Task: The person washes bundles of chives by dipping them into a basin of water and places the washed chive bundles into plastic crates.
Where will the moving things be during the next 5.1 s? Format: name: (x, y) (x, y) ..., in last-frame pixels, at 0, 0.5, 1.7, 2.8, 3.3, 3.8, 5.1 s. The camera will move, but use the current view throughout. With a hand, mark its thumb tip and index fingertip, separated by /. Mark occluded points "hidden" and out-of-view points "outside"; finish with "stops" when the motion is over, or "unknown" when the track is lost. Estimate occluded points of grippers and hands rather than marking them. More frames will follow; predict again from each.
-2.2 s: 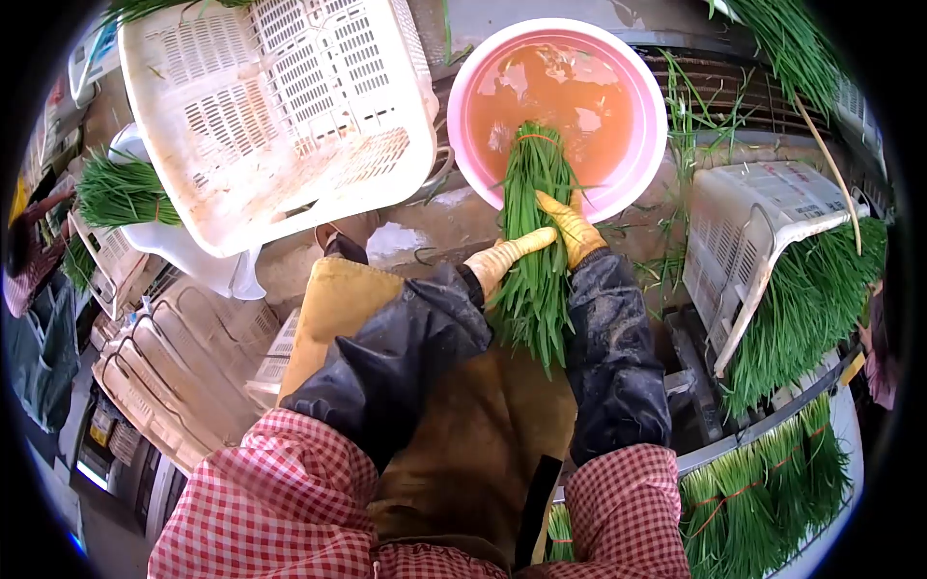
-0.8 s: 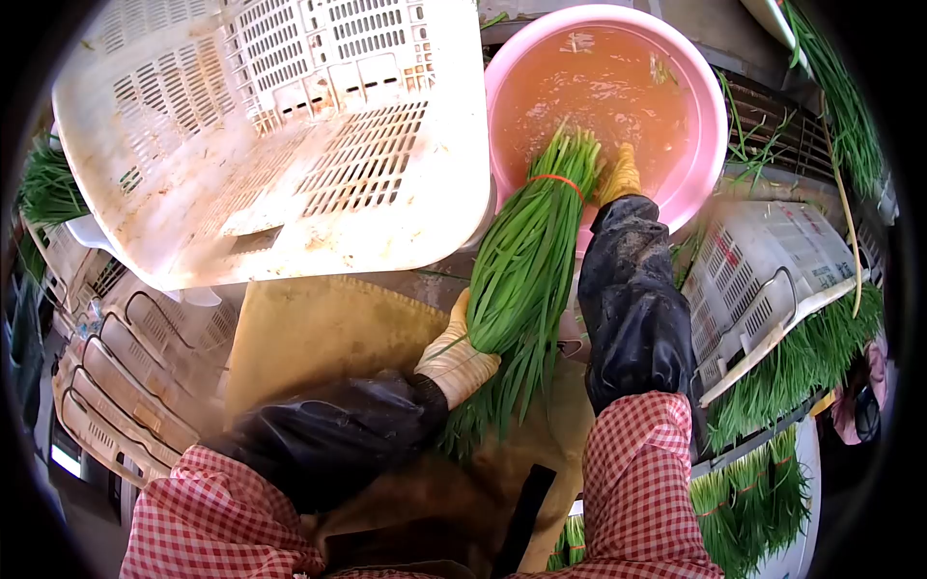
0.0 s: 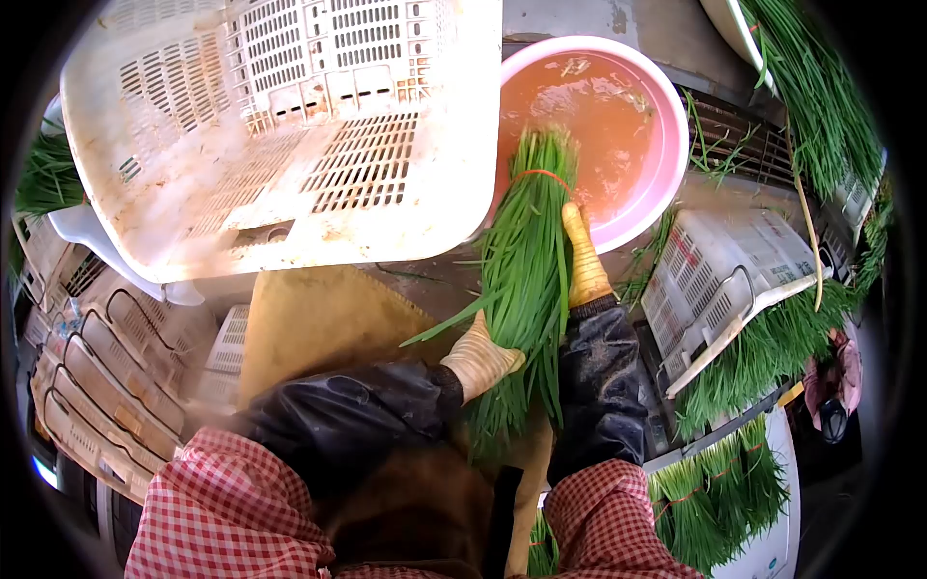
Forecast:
chive bundle tied with a red band: (527, 268) (543, 270) (586, 298) (569, 415) hidden hidden hidden
left hand: (539, 346)/(526, 307) (525, 378)/(536, 346) (446, 326)/(433, 327) (630, 367)/(619, 302) unknown
right hand: (565, 212)/(559, 207) (518, 313)/(559, 261) (578, 351)/(629, 273) (695, 395)/(692, 360) unknown

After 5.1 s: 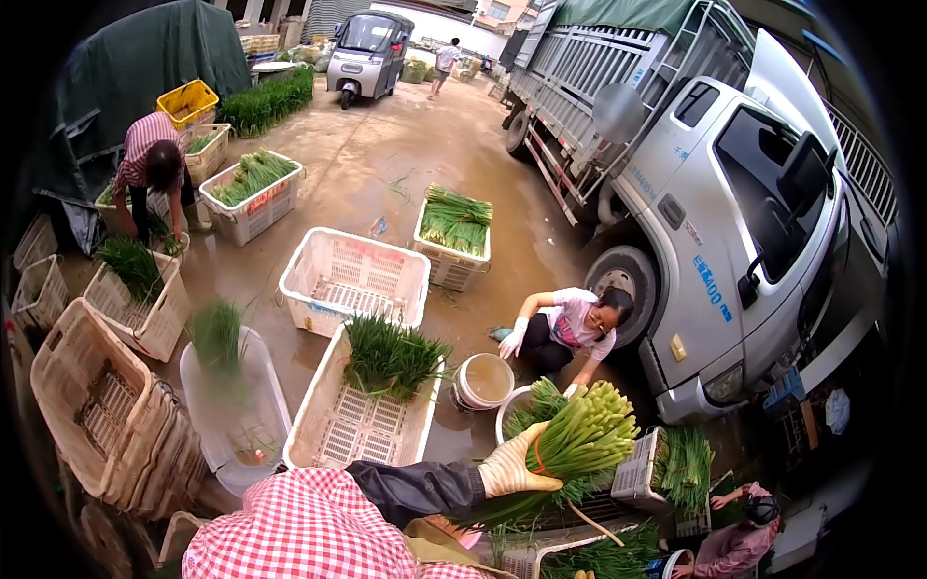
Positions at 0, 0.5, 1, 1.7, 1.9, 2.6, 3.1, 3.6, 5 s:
chive bundle tied with a red band: (547, 466) (550, 477) (491, 545) (434, 543) (426, 551) (398, 561) (402, 540) (402, 550) (356, 368)
left hand: (563, 491)/(567, 433) (566, 478)/(569, 439) (507, 532)/(482, 519) (442, 532)/(446, 541) (433, 555)/(434, 564) outside/(375, 569) (385, 561)/(376, 541) (395, 572)/(383, 558) (348, 354)/(350, 350)
right hand: (601, 568)/(608, 561) (530, 536)/(566, 492) (490, 551)/(491, 547) (433, 530)/(431, 531) (424, 548)/(428, 547) (423, 524)/(422, 530) (443, 533)/(436, 542) (413, 544)/(412, 544) (408, 480)/(415, 483)

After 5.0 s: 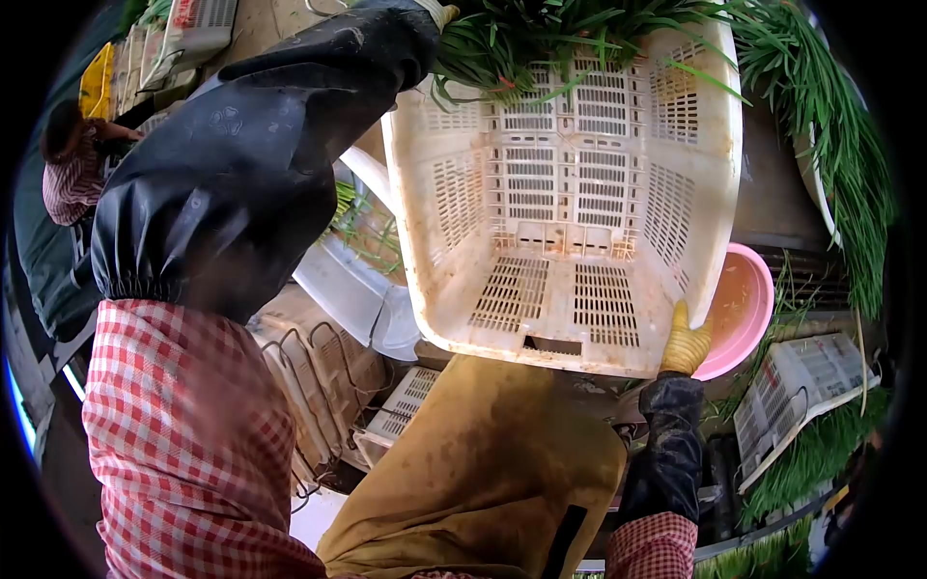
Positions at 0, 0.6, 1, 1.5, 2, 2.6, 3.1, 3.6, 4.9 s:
chive bundle tied with a red band: (485, 43) (448, 75) (454, 38) stops
chive bundle tied with a red band: (342, 203) (342, 203) (342, 203) (342, 203) (342, 203) (260, 228) (170, 271) (233, 508) hidden
left hand: (435, 28)/(437, 15) (415, 59)/(399, 29) (296, 216)/(313, 141) (366, 440)/(347, 407) (316, 255)/(299, 253) (252, 208)/(242, 221) (222, 272)/(228, 273) (276, 482)/(293, 457) unknown
right hand: (681, 301)/(693, 299) (681, 300)/(692, 297) (679, 300)/(693, 296) (680, 302)/(695, 293) (681, 299)/(701, 304) (700, 303)/(712, 312) (698, 302)/(711, 313) (576, 438)/(499, 441) unknown

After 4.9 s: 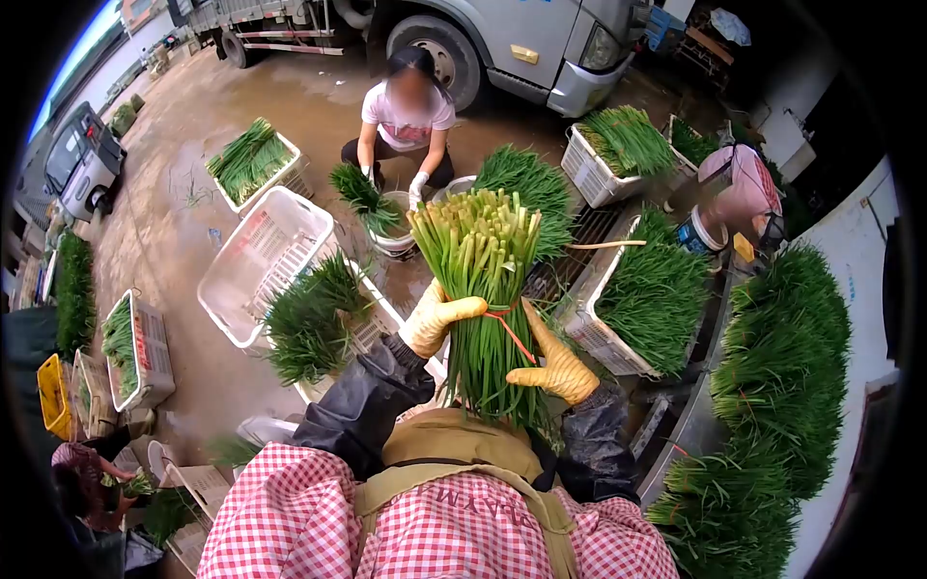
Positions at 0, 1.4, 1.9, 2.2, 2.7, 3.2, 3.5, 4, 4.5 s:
chive bundle tied with a red band: (485, 304) (470, 378) (534, 384) (544, 379) (515, 335) (410, 358) (445, 352) (507, 365) (479, 375)
left hand: (482, 304)/(482, 258) (351, 532)/(355, 533) (368, 462)/(369, 461) (382, 425)/(374, 424) (409, 296)/(411, 287) (395, 334)/(410, 307) (432, 330)/(449, 312) (522, 397)/(523, 402) (488, 387)/(503, 391)
right hand: (505, 380)/(526, 297) (487, 343)/(477, 347) (555, 374)/(550, 372) (567, 377)/(563, 374) (523, 335)/(530, 294) (533, 331)/(545, 297) (457, 388)/(489, 318) (517, 415)/(520, 396) (491, 388)/(492, 380)

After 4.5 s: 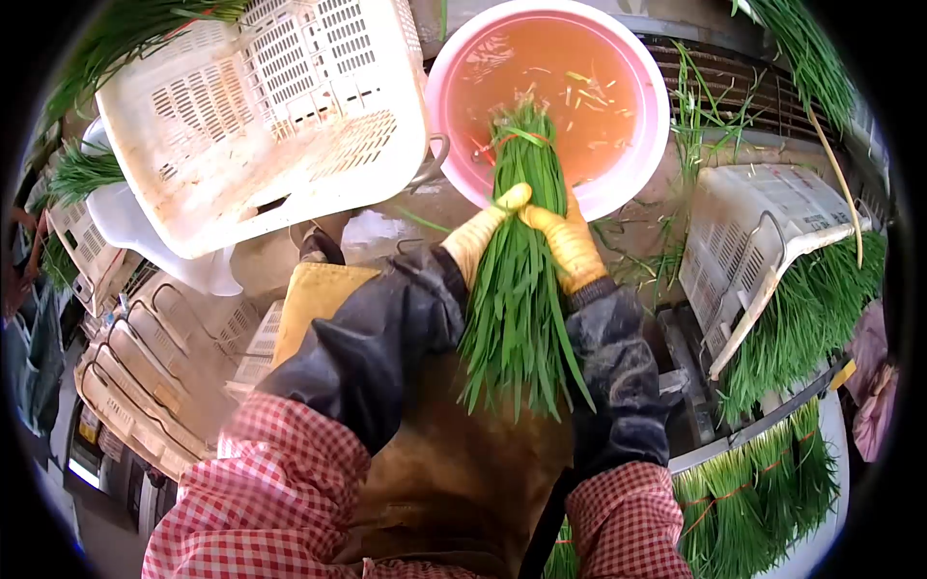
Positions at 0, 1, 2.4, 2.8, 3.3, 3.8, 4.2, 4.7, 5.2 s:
chive bundle tied with a red band: (521, 246) (493, 229) (500, 204) (537, 245) (498, 233) (499, 219) (507, 222) (550, 242) (531, 260)
left hand: (520, 193)/(544, 222) (495, 294)/(498, 284) (495, 312)/(455, 241) (501, 236)/(457, 135) (532, 188)/(501, 149) (537, 170)/(505, 147) (532, 205)/(502, 172) (557, 177)/(558, 188) (536, 242)/(532, 236)
right hand: (523, 207)/(540, 173) (543, 141)/(558, 135) (512, 161)/(546, 137) (561, 236)/(589, 189) (598, 127)/(585, 122) (546, 158)/(517, 161) (557, 201)/(511, 195) (544, 210)/(537, 201) (526, 274)/(564, 232)

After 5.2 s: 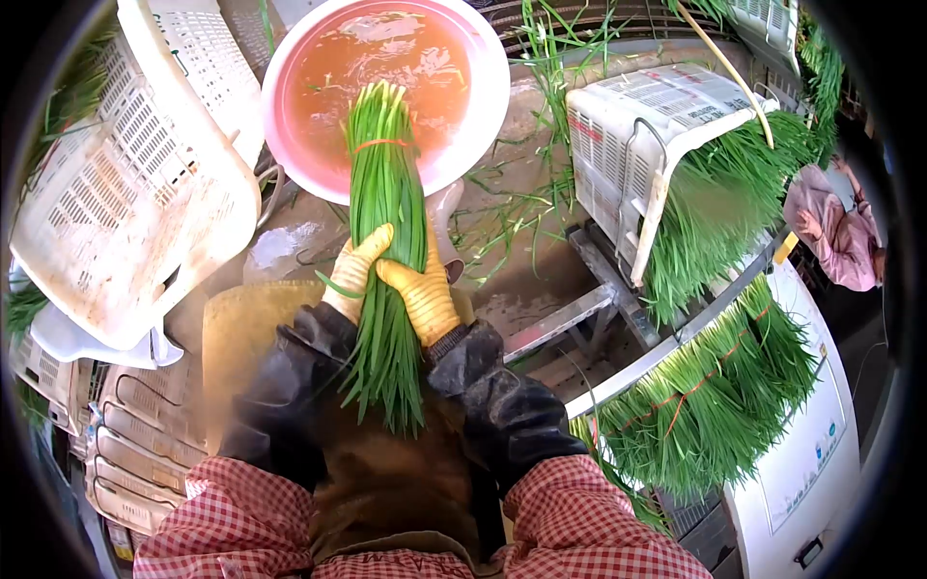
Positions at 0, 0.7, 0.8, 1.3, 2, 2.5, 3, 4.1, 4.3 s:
chive bundle tied with a red band: (387, 246) (392, 301) (433, 320) (449, 372) (109, 453) (121, 462) (55, 190) hidden hidden
left hand: (386, 229)/(387, 220) (387, 304)/(398, 299) (324, 292)/(359, 301) (445, 417)/(442, 280) (96, 527)/(82, 467) (102, 494)/(102, 460) (73, 416)/(90, 376) (103, 395)/(118, 376) (96, 344)/(104, 345)
right hand: (380, 263)/(410, 210) (411, 334)/(396, 300) (451, 374)/(425, 331) (539, 389)/(528, 326) (156, 535)/(133, 487) (126, 509)/(114, 471) unknown

